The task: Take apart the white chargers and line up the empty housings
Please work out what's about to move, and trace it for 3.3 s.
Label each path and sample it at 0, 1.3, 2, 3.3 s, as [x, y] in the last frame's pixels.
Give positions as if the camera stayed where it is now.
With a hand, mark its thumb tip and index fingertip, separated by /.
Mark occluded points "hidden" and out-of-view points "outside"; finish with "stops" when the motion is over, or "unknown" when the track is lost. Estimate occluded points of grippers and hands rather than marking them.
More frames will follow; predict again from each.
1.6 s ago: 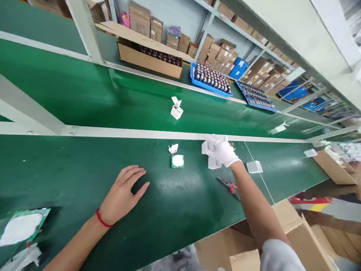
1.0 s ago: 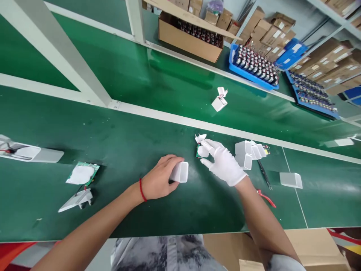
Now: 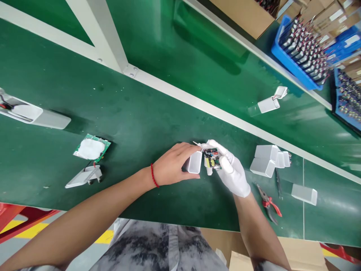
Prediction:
circuit board with white plug cap: [212, 158] [207, 163] [202, 161] [204, 159]
left hand: [198, 176]/[203, 151] [200, 171]/[199, 152] stops
right hand: [221, 158]/[209, 141] [216, 167]/[208, 145] [209, 164]/[196, 146] unknown

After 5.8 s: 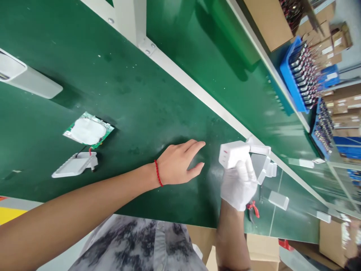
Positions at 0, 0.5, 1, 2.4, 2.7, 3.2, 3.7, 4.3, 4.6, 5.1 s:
white charger housing: [232, 154] [233, 135] [235, 94] [303, 157] stops
circuit board with white plug cap: [246, 149] [244, 126] [246, 82] [310, 140] stops
white charger with open plug cap: [27, 78] [27, 78] [27, 78] [200, 203] [203, 213] [199, 212] [199, 177] [201, 176] [203, 174] [189, 148]
left hand: [200, 162]/[204, 146] [197, 159]/[201, 150] [164, 177]/[151, 171] [196, 213]/[211, 191] [200, 224]/[215, 198] [201, 221]/[213, 200] [200, 179]/[201, 171] [209, 186]/[208, 169] [219, 207]/[221, 167] [210, 162]/[212, 138]
right hand: [236, 161]/[240, 148] [245, 141]/[246, 122] [228, 95]/[242, 82] [230, 200]/[222, 195] [229, 207]/[225, 202] [225, 205]/[218, 201] [215, 175]/[210, 172] [218, 177]/[226, 157] [248, 184]/[258, 159] [275, 189]/[291, 185]

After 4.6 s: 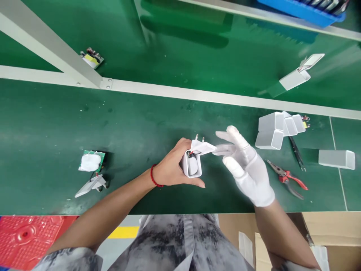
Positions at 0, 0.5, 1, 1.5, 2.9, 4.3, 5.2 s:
white charger with open plug cap: [192, 162] [169, 144] [64, 114] [65, 125] stops
white charger housing: [269, 139] [269, 139] [265, 143] [161, 141] [172, 159] [177, 154] [179, 153]
circuit board with white plug cap: [92, 58] [92, 58] [92, 58] [92, 58] [175, 135] [146, 144] [135, 152]
left hand: [206, 190]/[202, 150] [183, 150]/[174, 127] [83, 121]/[60, 117] [135, 166]/[106, 126] [177, 171]/[175, 149] [183, 159]/[181, 141] [184, 161]/[182, 143]
right hand: [226, 158]/[232, 126] [291, 150]/[315, 137] [263, 142]/[280, 130] [169, 145]/[171, 106] [202, 132]/[203, 100] [189, 162]/[187, 137] [179, 167]/[176, 138]

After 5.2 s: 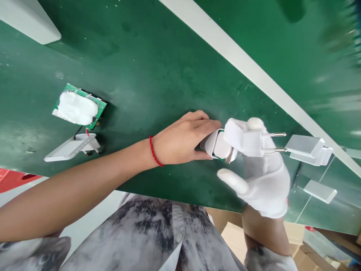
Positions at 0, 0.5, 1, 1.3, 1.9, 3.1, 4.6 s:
white charger housing: [212, 144] [214, 144] [214, 143] [216, 142] [246, 140] [231, 150] outside
circuit board with white plug cap: [225, 146] [226, 136] [223, 136] [226, 137] [275, 136] [234, 142] outside
left hand: [212, 154]/[222, 132] [213, 148]/[220, 128] [209, 145]/[218, 132] [209, 143]/[217, 130] [216, 151]/[223, 123] [212, 149]/[222, 125] [211, 137]/[223, 125]
right hand: [218, 167]/[239, 130] [213, 156]/[229, 144] [210, 152]/[221, 135] [212, 150]/[226, 134] [230, 152]/[246, 145] [226, 152]/[252, 139] [289, 66]/[311, 59]

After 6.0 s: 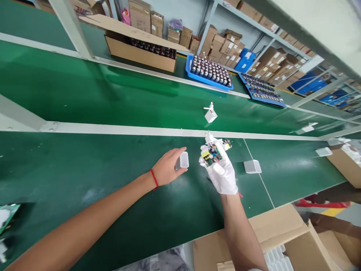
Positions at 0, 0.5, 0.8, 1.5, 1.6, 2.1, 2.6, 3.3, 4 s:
white charger housing: [183, 160] [142, 184] [141, 189] [142, 191] [143, 191] [141, 193] stops
circuit board with white plug cap: [211, 154] [164, 170] [154, 175] [146, 180] [143, 185] [131, 187] [127, 187] [125, 186] [123, 187]
left hand: [185, 167]/[186, 149] [145, 198]/[141, 169] [143, 199]/[139, 177] [141, 202]/[139, 178] [142, 203]/[139, 179] [143, 200]/[138, 179] [141, 198]/[139, 179] stops
right hand: [216, 164]/[216, 142] [162, 182]/[165, 160] [156, 179]/[156, 163] [148, 191]/[150, 167] [149, 194]/[147, 170] [147, 192]/[140, 178] [142, 190]/[139, 184] [140, 190]/[138, 183] [139, 190]/[137, 186]

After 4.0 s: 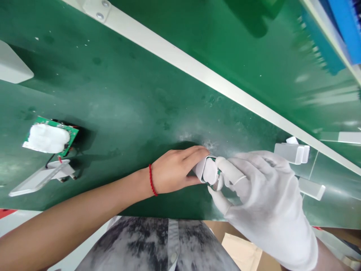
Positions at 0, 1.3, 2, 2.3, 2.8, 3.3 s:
white charger housing: [201, 169] [207, 166] [203, 166] [206, 163] [206, 163] [210, 163]
circuit board with white plug cap: [210, 172] [216, 162] [213, 159] [216, 155] stops
left hand: [203, 175]/[210, 156] [207, 167]/[214, 153] [207, 158]/[214, 153] stops
right hand: [220, 179]/[218, 171] [208, 168]/[204, 165] [211, 163]/[203, 154] [209, 158]/[202, 154] [210, 163]/[207, 150] [202, 171]/[217, 149]

